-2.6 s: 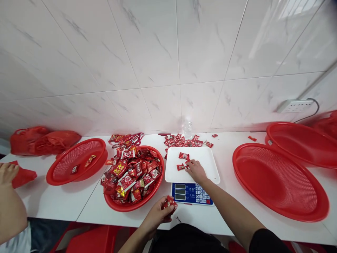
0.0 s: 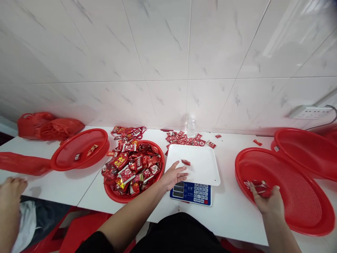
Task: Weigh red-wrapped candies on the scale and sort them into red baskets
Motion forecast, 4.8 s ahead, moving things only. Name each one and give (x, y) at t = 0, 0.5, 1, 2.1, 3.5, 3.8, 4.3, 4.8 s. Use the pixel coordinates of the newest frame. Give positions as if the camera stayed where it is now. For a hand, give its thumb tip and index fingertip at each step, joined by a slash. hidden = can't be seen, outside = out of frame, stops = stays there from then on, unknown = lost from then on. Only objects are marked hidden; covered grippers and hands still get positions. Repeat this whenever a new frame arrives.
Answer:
handful of red-wrapped candies: (258, 187) (251, 185) stops
red patterned candy packet: (186, 162) (190, 155) stops
red and black candy: hidden hidden hidden hidden (186, 165) (187, 166) (192, 170) (192, 170)
left hand: (185, 167)/(181, 162) (158, 173)/(159, 164) (163, 166)/(160, 159) (151, 165)/(156, 161) (174, 172)/(177, 167) (162, 177)/(167, 173) (158, 160)/(160, 156) (159, 163)/(161, 158)

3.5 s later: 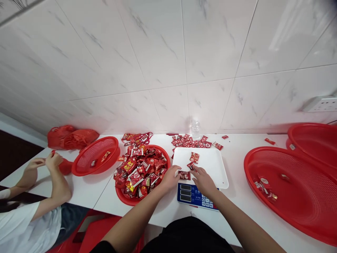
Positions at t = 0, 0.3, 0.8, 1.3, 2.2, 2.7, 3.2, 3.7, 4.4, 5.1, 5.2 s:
red and black candy: (192, 167) (193, 168) (198, 172) stops
large red candy packet: hidden hidden hidden hidden hidden hidden hidden hidden (187, 182) (208, 165) (208, 165)
left hand: (179, 174)/(183, 169) (167, 179)/(172, 175) (164, 163)/(165, 158) (165, 166)/(167, 161) (177, 163)/(178, 158) (165, 159)/(166, 158) (166, 161)/(166, 161) (162, 160)/(165, 160) (184, 181)/(185, 176) (190, 182)/(193, 169) (191, 181)/(194, 168)
right hand: (195, 178)/(190, 172) (195, 176)/(190, 171) (213, 180)/(212, 172) (219, 187)/(218, 181) (220, 188)/(217, 183) (223, 190)/(220, 185) (222, 191)/(219, 185) (222, 192)/(219, 186) (205, 189)/(202, 183) (209, 178)/(208, 170) (203, 179)/(201, 170)

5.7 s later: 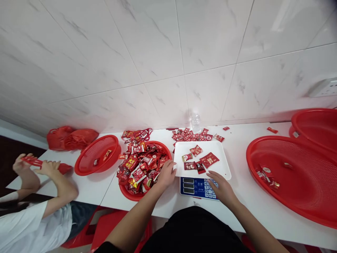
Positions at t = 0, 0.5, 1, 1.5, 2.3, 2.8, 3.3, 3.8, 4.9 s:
left hand: (175, 169)/(177, 165) (169, 160)/(165, 156) (164, 159)/(166, 160) (164, 156)/(164, 156) (169, 163)/(167, 157) (179, 170)/(179, 161) (185, 183)/(188, 171) (185, 184)/(188, 173) (192, 172)/(186, 156)
right hand: (210, 181)/(206, 174) (216, 186)/(212, 181) (217, 185)/(212, 180) (217, 184)/(212, 179) (217, 183)/(212, 178) (217, 183)/(212, 178) (216, 180)/(210, 174) (200, 170)/(199, 158) (195, 168)/(193, 156)

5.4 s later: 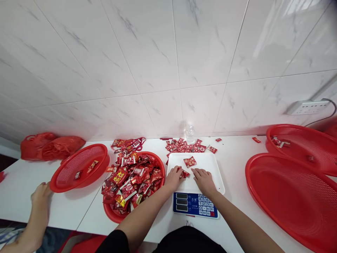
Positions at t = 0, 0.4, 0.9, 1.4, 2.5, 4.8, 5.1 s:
red patterned candy packet: (190, 162) (190, 162) (190, 162) (190, 162) (196, 173) hidden hidden
large red candy packet: (206, 172) (207, 169) (201, 184) (203, 185) (213, 198) hidden hidden
left hand: (185, 179)/(185, 171) (181, 172)/(181, 172) (199, 186)/(198, 184) (204, 187)/(201, 175) (195, 179)/(197, 177) (158, 196)/(159, 187) (158, 185)/(155, 170)
right hand: (195, 177)/(191, 169) (203, 169)/(202, 163) (199, 174)/(191, 178) (202, 179)/(197, 178) (218, 189)/(211, 183) (284, 203)/(272, 190) (273, 201)/(267, 188)

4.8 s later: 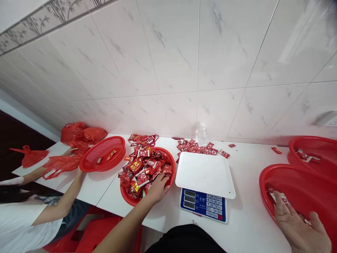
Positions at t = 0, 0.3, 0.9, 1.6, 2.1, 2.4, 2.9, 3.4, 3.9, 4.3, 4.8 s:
dark red and white candy: hidden hidden hidden hidden (183, 170) (182, 171) (184, 176) (189, 203) (219, 178) stops
left hand: (168, 186)/(170, 178) (169, 176)/(167, 162) (168, 171)/(171, 169) (162, 159)/(163, 157) (188, 170)/(188, 166) (183, 172)/(184, 168) (183, 176)/(185, 174) (181, 196)/(184, 195) (166, 184)/(171, 184) (167, 180)/(173, 171) (169, 172)/(173, 170)
right hand: (303, 214)/(289, 200) (289, 210)/(284, 197) (274, 198)/(261, 188) (254, 205)/(245, 196) (238, 197)/(231, 191) (236, 195)/(229, 189) (243, 171)/(249, 157) (178, 199)/(180, 202) (193, 187)/(198, 185) (191, 194)/(191, 194) (212, 204)/(211, 203)

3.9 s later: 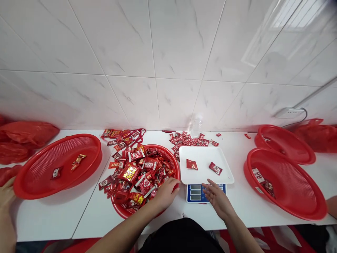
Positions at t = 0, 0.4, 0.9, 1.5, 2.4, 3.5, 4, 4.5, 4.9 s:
small orange-red candy: hidden hidden hidden (196, 176) (237, 172) stops
red and white candy: hidden hidden hidden hidden hidden hidden hidden (205, 170) (238, 186)
left hand: (178, 188)/(182, 185) (174, 181)/(178, 170) (173, 172)/(175, 169) (176, 170)/(178, 168) (202, 177)/(198, 166) (172, 181)/(173, 172) (169, 172)/(170, 169) (186, 172)/(182, 162) (199, 188)/(198, 178)
right hand: (209, 183)/(209, 179) (210, 192)/(206, 190) (230, 196)/(224, 194) (229, 199)/(223, 196) (233, 200)/(227, 197) (210, 173)/(203, 171) (201, 174)/(196, 169) (200, 178)/(190, 173) (214, 186)/(208, 189)

